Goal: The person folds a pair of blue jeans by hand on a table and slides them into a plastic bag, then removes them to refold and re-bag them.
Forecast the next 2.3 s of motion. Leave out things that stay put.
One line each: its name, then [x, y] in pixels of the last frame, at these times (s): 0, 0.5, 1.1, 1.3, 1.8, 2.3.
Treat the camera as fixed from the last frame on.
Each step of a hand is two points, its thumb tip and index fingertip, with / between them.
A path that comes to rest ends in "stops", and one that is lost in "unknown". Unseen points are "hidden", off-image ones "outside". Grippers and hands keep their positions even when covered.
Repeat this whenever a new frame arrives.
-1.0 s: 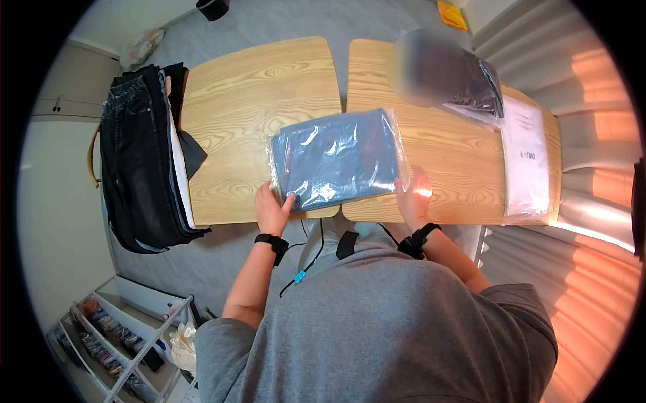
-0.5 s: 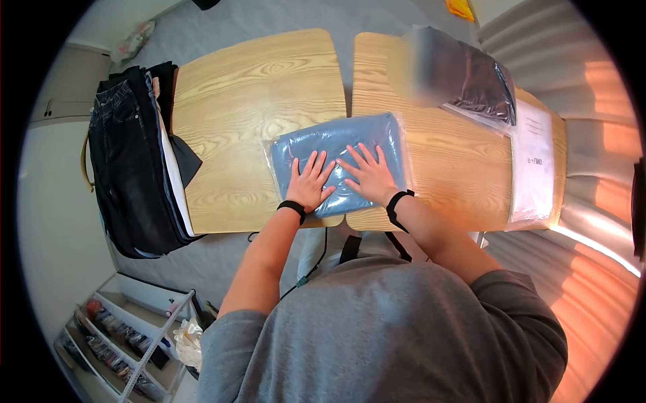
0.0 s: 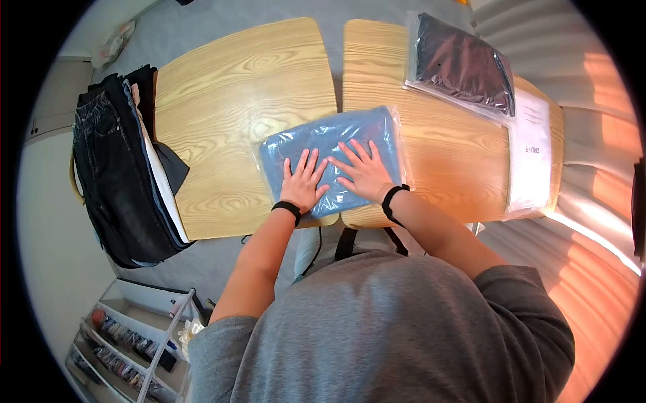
folded blue jeans in a clear plastic bag: [330, 160] [331, 167] [339, 182] [365, 187] [504, 92] [483, 67]
left hand: [327, 184]/[324, 157] [279, 189]/[255, 176] [282, 208]/[274, 197] [296, 212]/[287, 200] [447, 87]/[435, 70] [427, 64]/[410, 50]
right hand: [340, 176]/[330, 156] [387, 163]/[408, 143] [399, 198]/[392, 172] [424, 208]/[420, 183] [540, 135]/[546, 118] [517, 107]/[521, 102]

